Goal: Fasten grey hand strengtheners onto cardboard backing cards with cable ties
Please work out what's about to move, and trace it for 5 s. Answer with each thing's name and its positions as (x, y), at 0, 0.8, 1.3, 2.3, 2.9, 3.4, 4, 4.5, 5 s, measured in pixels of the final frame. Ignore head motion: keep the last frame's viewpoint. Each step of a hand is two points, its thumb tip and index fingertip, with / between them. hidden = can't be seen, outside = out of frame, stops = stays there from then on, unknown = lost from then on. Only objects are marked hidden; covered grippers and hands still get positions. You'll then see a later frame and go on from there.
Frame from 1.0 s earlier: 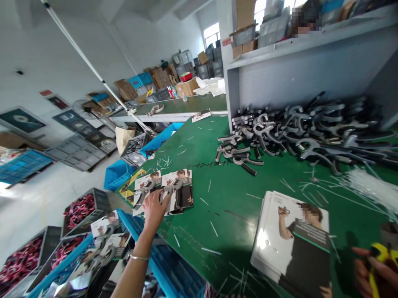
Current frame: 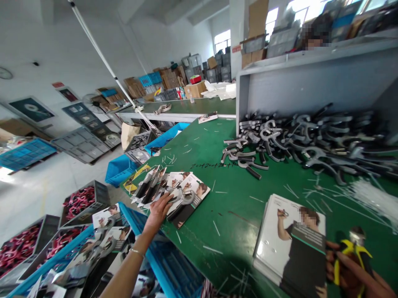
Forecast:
yellow-handled cutting pliers: (355, 255) (365, 257) (367, 254) stops
carded grey hand strengthener: (187, 199) (177, 193) stops
printed backing card: (292, 244) (292, 244) (292, 231) (269, 212) (271, 215) (269, 218) (266, 219) (267, 219) (262, 216)
white cable tie: hidden hidden hidden (294, 206) (298, 212) (284, 217) (271, 214) (272, 212) (268, 213)
left hand: (170, 204)/(173, 196) (269, 204)/(268, 196) (268, 217)/(268, 216) (252, 200)/(253, 196) (262, 211)/(262, 208) (259, 218)/(260, 219) (252, 232)/(263, 233) (257, 224)/(261, 226) (252, 220)/(255, 223)
right hand: (334, 254)/(323, 246) (360, 242)/(349, 233) (343, 204)/(346, 200) (287, 206)/(287, 208) (292, 211)/(290, 210) (273, 214)/(269, 215) (275, 212)/(271, 213) (276, 213)/(270, 212) (273, 217)/(263, 215)

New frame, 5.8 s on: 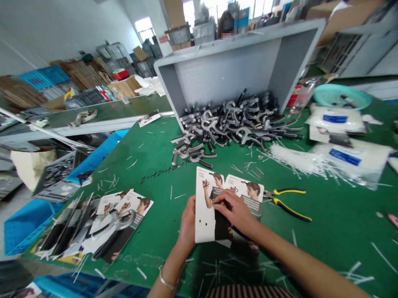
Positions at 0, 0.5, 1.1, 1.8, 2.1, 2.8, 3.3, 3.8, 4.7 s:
printed backing card: (213, 205) (218, 206) (225, 209) (231, 228) (226, 224) (244, 217) (243, 220) (240, 228) (234, 237)
white cable tie: (215, 204) (224, 206) hidden hidden hidden hidden hidden hidden hidden
white cable tie: hidden hidden (270, 147) (260, 180) (244, 187) (234, 180) (231, 187) (228, 191) hidden
left hand: (204, 207)/(202, 198) (208, 207)/(207, 198) (209, 213)/(208, 203) (210, 203)/(214, 204) (211, 197)/(215, 199) (213, 183)/(222, 192) (215, 227)/(227, 228) (220, 209)/(226, 211) (214, 208)/(215, 209)
right hand: (215, 205)/(215, 205) (231, 206)/(232, 209) (265, 149)/(263, 151) (256, 181)/(260, 181) (241, 188)/(244, 188) (229, 185)/(230, 187) (228, 190)/(230, 192) (225, 197)/(225, 197) (226, 202)/(226, 204)

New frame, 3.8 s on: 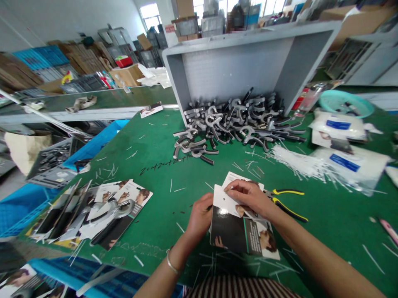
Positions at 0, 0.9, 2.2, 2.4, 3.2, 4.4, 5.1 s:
printed backing card: (241, 223) (235, 232) (238, 211) (238, 210) (233, 207) (234, 207) (234, 203)
grey hand strengthener: (201, 153) (201, 153) (242, 200) (243, 206) (240, 205) (240, 204) (241, 193)
left hand: (222, 204)/(228, 206) (216, 202)/(216, 204) (229, 190)/(233, 186) (230, 199)/(235, 196) (238, 195)/(244, 194) (238, 196)/(243, 195) (244, 207)/(246, 210)
right hand: (229, 193)/(227, 193) (229, 198)/(229, 199) (253, 200)/(244, 207) (262, 200)/(263, 204) (242, 197)/(242, 202) (239, 203)/(240, 209) (242, 196)/(238, 187)

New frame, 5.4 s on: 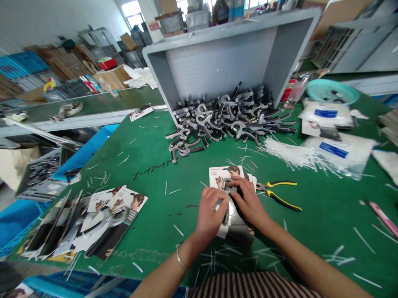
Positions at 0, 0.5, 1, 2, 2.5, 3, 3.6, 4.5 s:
left hand: (230, 203)/(231, 207) (222, 219)/(217, 208) (214, 217)/(213, 213) (225, 217)/(227, 212) (225, 219)/(227, 210) unknown
right hand: (232, 192)/(229, 186) (230, 220)/(230, 219) (224, 214)/(223, 218) (236, 217)/(237, 221) (230, 217)/(235, 222) (232, 219)/(234, 222) (230, 219)/(232, 220) (225, 218)/(224, 221)

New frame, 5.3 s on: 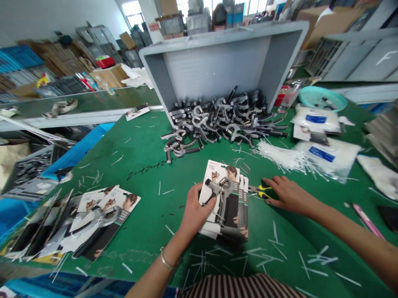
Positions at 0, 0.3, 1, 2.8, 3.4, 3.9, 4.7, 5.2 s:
yellow-handled cutting pliers: (266, 193) (272, 207) (239, 221) (270, 205) (274, 209) stops
printed backing card: (219, 195) (207, 199) (216, 199) hidden (100, 214) stops
grey hand strengthener: (220, 194) (208, 199) (218, 204) hidden (98, 213) stops
printed backing card: (235, 211) (235, 211) (235, 211) (235, 211) (210, 200) (191, 206) (199, 205) (204, 220)
white cable tie: hidden hidden hidden hidden (253, 147) (228, 184) (217, 201) (213, 209)
left hand: (213, 198)/(206, 185) (203, 203)/(194, 192) (209, 208)/(202, 192) unknown
right hand: (268, 200)/(265, 183) (272, 211)/(263, 211) (237, 225)/(237, 234) (270, 205)/(272, 195) (247, 153)/(248, 152) (221, 187)/(222, 187) (208, 201)/(206, 202) (216, 206)/(212, 207)

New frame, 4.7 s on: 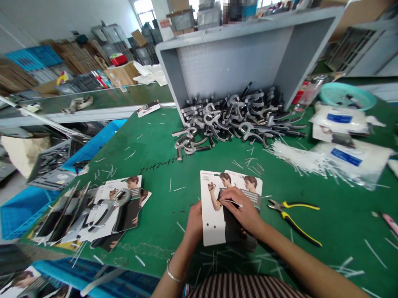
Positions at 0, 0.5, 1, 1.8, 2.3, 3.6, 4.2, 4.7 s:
printed backing card: (221, 207) (229, 223) (234, 228) (241, 228) (239, 229) (230, 231) (235, 224) (243, 213)
white cable tie: (232, 203) (228, 210) (230, 210) (232, 207) (232, 207) hidden hidden hidden
left hand: (219, 211)/(218, 207) (214, 237)/(226, 226) (228, 218)/(231, 211) (224, 223)/(229, 226) (224, 224)/(229, 226) (219, 224)/(223, 225) (224, 214)/(229, 213) (239, 207)/(240, 207)
right hand: (223, 202)/(220, 203) (231, 207)/(227, 209) (234, 208)/(230, 208) (236, 206)/(232, 206) (235, 204)/(231, 204) (235, 213)/(227, 215) (241, 207)/(234, 208) (247, 209)/(245, 200)

